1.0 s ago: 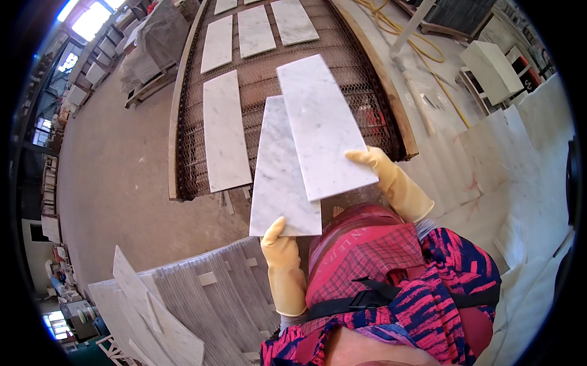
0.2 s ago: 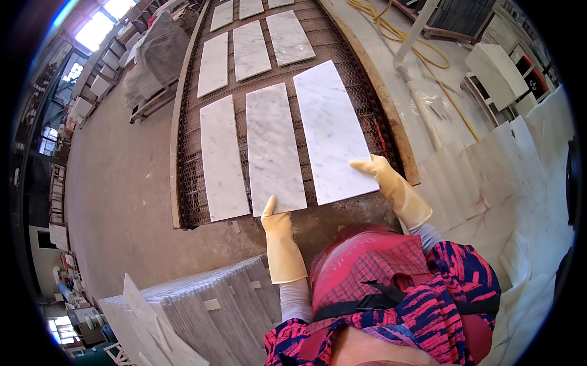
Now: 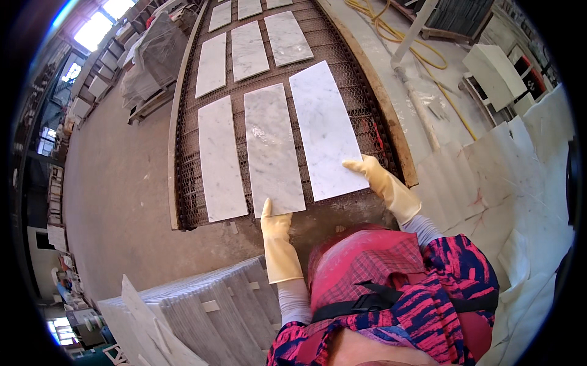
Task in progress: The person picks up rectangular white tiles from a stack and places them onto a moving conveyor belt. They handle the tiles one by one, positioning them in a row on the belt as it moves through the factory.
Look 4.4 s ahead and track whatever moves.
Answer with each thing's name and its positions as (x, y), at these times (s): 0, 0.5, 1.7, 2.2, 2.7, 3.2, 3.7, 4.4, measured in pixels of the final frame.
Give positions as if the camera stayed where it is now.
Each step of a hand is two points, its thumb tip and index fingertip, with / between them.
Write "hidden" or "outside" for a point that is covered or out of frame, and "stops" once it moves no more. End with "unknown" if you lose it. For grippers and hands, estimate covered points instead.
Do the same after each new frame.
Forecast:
white marble tile with gray veins: (272, 147) (278, 143) (273, 135) stops
white marble tile: (220, 157) (220, 157) (220, 148) (222, 141) (223, 143) stops
yellow rubber glove: (385, 186) (390, 194) (389, 197) (275, 194) (275, 196) (274, 202) (313, 199) (330, 249)
left hand: (271, 201)/(273, 196) (272, 200)/(286, 202) (244, 181)/(224, 172) (235, 186)/(218, 179) (227, 184)/(214, 179) (217, 187)/(208, 183) (256, 197)/(243, 189) (315, 271)/(314, 270)
right hand: (344, 163)/(340, 161) (352, 171)/(350, 171) (347, 182)/(340, 178) (235, 180)/(242, 170) (239, 172)/(245, 168) (233, 179)/(237, 182) (273, 182)/(266, 179) (296, 239)/(291, 245)

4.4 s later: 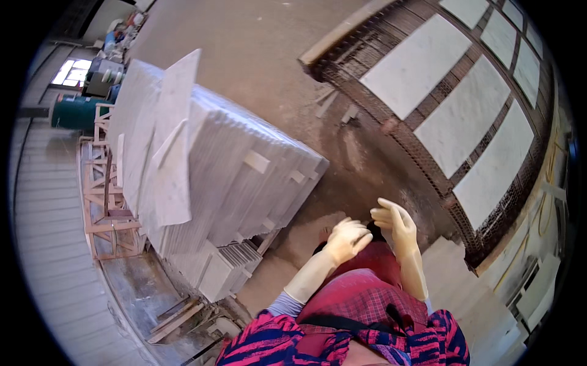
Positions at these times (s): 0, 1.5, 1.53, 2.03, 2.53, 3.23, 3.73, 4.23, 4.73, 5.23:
yellow rubber glove: (405, 245) (291, 321) (285, 317) (286, 327) (290, 325) (289, 326) (291, 319) (284, 322) (287, 315) (281, 318)
left hand: (367, 237)/(365, 233) (246, 281)/(278, 280) (240, 280)/(272, 279) (255, 306)/(286, 307) (274, 312)/(300, 313) (271, 309)/(297, 314) (278, 302)/(297, 306) (270, 308)/(292, 311) (271, 300)/(289, 300) (265, 305)/(284, 304)
right hand: (395, 206)/(382, 201) (287, 335)/(277, 305) (289, 337)/(280, 307) (279, 342)/(263, 307) (301, 334)/(291, 297) (309, 328)/(293, 296) (325, 310)/(308, 288) (319, 307)/(293, 281) (296, 310)/(276, 288) (324, 322)/(323, 312)

